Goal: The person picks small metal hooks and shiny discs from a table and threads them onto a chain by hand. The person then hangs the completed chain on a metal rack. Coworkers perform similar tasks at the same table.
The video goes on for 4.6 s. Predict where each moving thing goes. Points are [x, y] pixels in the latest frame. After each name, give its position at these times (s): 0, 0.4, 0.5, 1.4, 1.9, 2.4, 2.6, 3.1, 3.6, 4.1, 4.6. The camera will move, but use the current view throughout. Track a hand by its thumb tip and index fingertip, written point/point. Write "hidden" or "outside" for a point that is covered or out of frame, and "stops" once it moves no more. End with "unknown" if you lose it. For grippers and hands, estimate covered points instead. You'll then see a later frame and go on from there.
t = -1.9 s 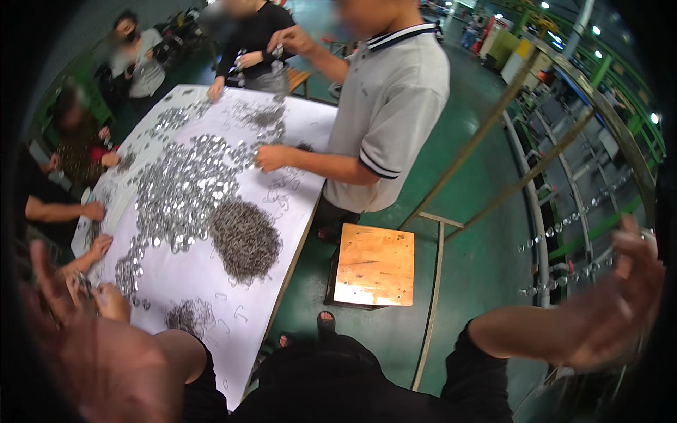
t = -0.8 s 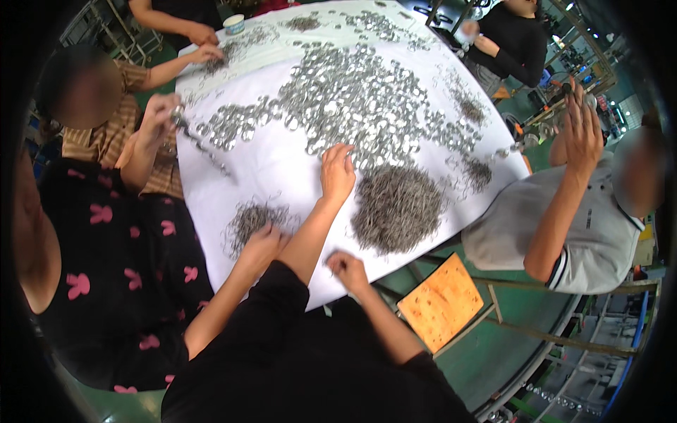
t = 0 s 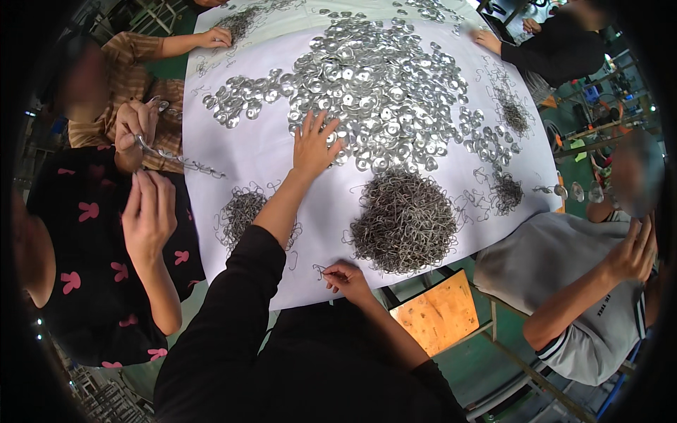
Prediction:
chain of metal discs and hooks: hidden hidden hidden hidden hidden [312, 241] [330, 235] [334, 249] [298, 245] [278, 252] [234, 268]
shiny metal disc: hidden hidden hidden hidden [308, 214] [311, 241] hidden hidden hidden hidden hidden
shiny metal disc: hidden hidden hidden hidden hidden hidden hidden [318, 175] [295, 237] hidden hidden
small metal hook: [319, 272] [322, 270] [322, 268] [330, 262] [329, 244] [315, 228] hidden hidden hidden hidden hidden
left hand: [342, 143]/[336, 122] [330, 159]/[320, 136] [315, 170]/[305, 149] [326, 169]/[321, 156] [301, 217]/[302, 212] [306, 247]/[307, 242] [313, 223]/[316, 218] [313, 181]/[314, 176] [292, 238]/[291, 230] [271, 246]/[269, 232] [228, 269]/[226, 257]
right hand: [326, 277]/[324, 275] [328, 277]/[327, 274] [329, 274]/[327, 272] [332, 265]/[332, 264] [326, 251]/[326, 250] [316, 233]/[316, 230] [335, 235]/[335, 232] [334, 253]/[338, 252] [304, 249]/[306, 245] [286, 247]/[286, 244] [289, 245]/[291, 240]

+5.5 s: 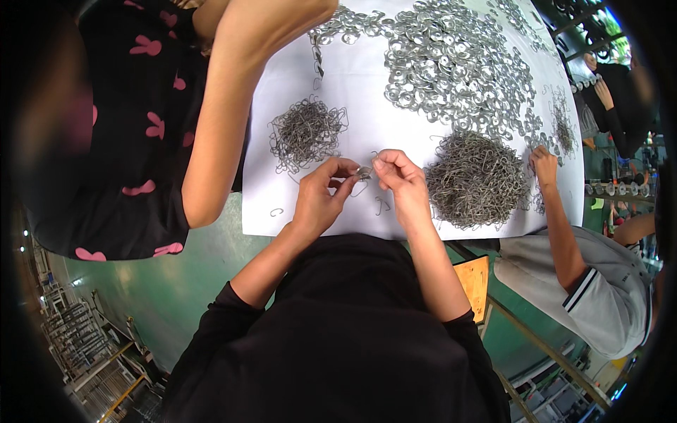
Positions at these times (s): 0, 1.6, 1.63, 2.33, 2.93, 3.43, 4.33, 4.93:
chain of metal discs and hooks: [362, 174] [372, 158] [371, 159] [320, 151] [370, 154] [417, 164] [387, 281] [345, 284]
shiny metal disc: hidden hidden hidden hidden hidden hidden [387, 108] [349, 279]
small metal hook: hidden hidden hidden [329, 177] [395, 163] [426, 150] hidden hidden
left hand: [356, 179]/[354, 168] [370, 149]/[374, 142] [369, 151]/[373, 143] [313, 159]/[319, 137] [364, 160]/[367, 143] [405, 165]/[410, 150] [383, 111]/[376, 108] [340, 277]/[340, 273]
right hand: [376, 162]/[375, 165] [380, 171]/[381, 165] [378, 171]/[379, 165] [339, 174]/[333, 173] [396, 170]/[394, 170] [423, 161]/[426, 161] [389, 287]/[394, 287] [348, 291]/[351, 290]

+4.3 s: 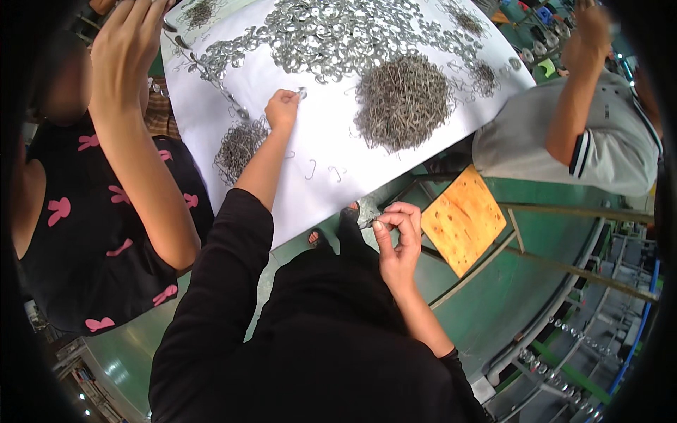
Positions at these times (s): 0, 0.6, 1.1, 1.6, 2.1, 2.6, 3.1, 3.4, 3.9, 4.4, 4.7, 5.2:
chain of metal discs and hooks: [369, 219] [341, 249] [327, 249] [309, 247] [310, 245] [312, 251] [311, 255] [315, 254] [326, 247] [352, 231] [368, 216] [387, 205]
shiny metal disc: [301, 93] [342, 241] hidden hidden hidden hidden hidden hidden hidden hidden hidden hidden
small metal hook: hidden hidden hidden hidden hidden hidden [291, 150] [313, 152] [331, 247] hidden hidden hidden
left hand: [299, 97]/[293, 98] [333, 245]/[332, 241] [322, 255]/[317, 251] [308, 258]/[301, 253] [309, 256]/[305, 251] [309, 261]/[304, 257] [307, 264]/[303, 260] [308, 259]/[304, 255] [317, 251]/[314, 247] [324, 189]/[326, 187] [332, 93]/[329, 86] [314, 86]/[313, 80]
right hand: [375, 223]/[380, 221] [348, 253]/[351, 251] [351, 236]/[353, 231] [283, 154]/[284, 150] [305, 154]/[302, 155] [313, 148]/[314, 146] [294, 151]/[296, 149] [316, 152]/[316, 154] [334, 242]/[337, 243] [359, 234]/[363, 233] [379, 224]/[383, 223] [379, 215]/[384, 211]

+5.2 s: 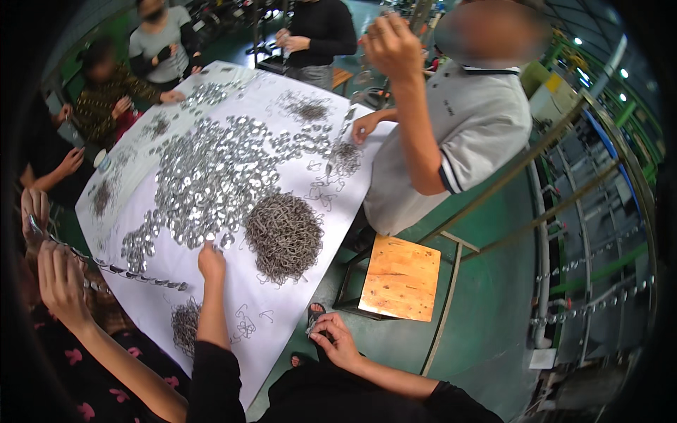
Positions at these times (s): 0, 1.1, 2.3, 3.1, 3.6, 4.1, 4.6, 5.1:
chain of metal discs and hooks: [313, 326] [281, 372] [275, 378] [278, 376] [285, 370] [292, 353] [307, 349] [292, 366]
shiny metal disc: [217, 247] [272, 360] hidden hidden hidden hidden hidden hidden
shiny metal disc: hidden hidden hidden hidden hidden hidden [219, 262] [288, 360]
small metal hook: hidden hidden hidden [250, 338] [283, 362] hidden hidden hidden
left hand: [216, 252]/[213, 247] [275, 369]/[277, 366] [276, 384]/[272, 379] [278, 382]/[273, 376] [284, 377]/[281, 371] [227, 272]/[219, 269] [218, 265]/[217, 264] [283, 363]/[283, 360]
right hand: [312, 336]/[313, 332] [286, 373]/[290, 370] [244, 322]/[244, 321] [251, 337]/[253, 339] [285, 366]/[286, 363] [303, 363]/[302, 357] [310, 357]/[308, 353] [296, 372]/[296, 368]

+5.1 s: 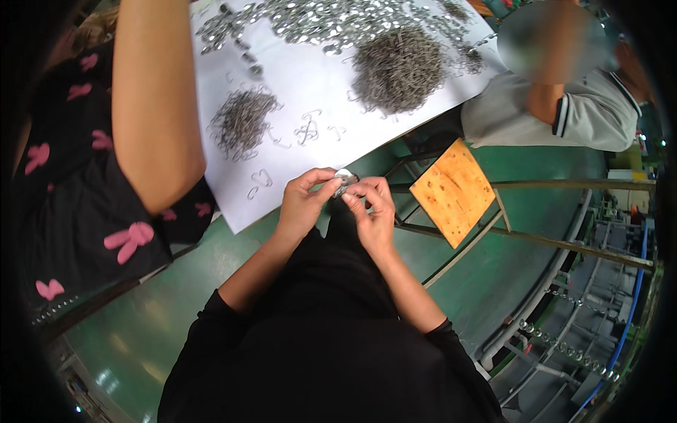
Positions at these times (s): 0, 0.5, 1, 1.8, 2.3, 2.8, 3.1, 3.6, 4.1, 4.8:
chain of metal discs and hooks: [345, 187] [315, 209] [296, 222] [317, 201] [337, 184] [367, 159] [374, 160] [334, 183] [312, 208] [289, 218]
shiny metal disc: hidden hidden hidden hidden hidden hidden [330, 50] [331, 178] hidden hidden
small metal hook: hidden hidden hidden [321, 162] [344, 172] hidden hidden hidden hidden hidden
left hand: [337, 180]/[338, 177] [308, 216]/[307, 209] [292, 228]/[292, 221] [312, 208]/[311, 201] [330, 193]/[331, 187] [335, 57]/[327, 52] [331, 55]/[325, 49] [327, 180]/[335, 170] [298, 219]/[307, 205] [287, 224]/[285, 208]
right hand: [345, 196]/[349, 192] [329, 204]/[331, 201] [273, 163]/[277, 159] [321, 167]/[322, 168] [344, 181]/[346, 180] [373, 174]/[376, 171] [376, 175]/[379, 171] [337, 191]/[340, 187] [317, 210]/[321, 202] [278, 175]/[282, 176]

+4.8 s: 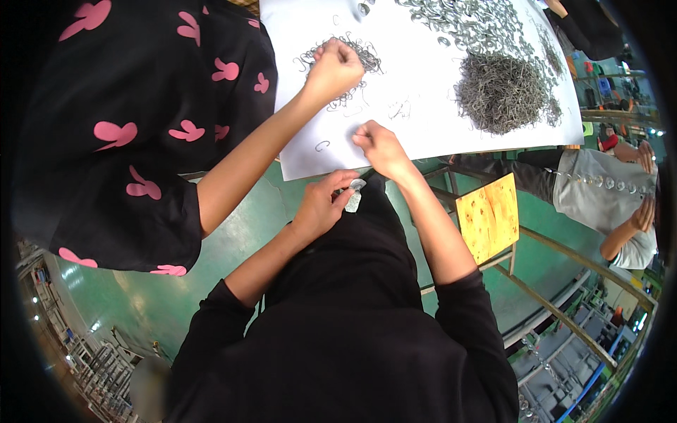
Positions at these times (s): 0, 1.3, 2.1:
chain of metal discs and hooks: [355, 186] [456, 168] [421, 177]
left hand: [350, 192]/[356, 175] [435, 48]/[429, 44] [413, 170]/[414, 158]
right hand: [356, 138]/[359, 140] [461, 186]/[463, 185] [418, 182]/[418, 182]

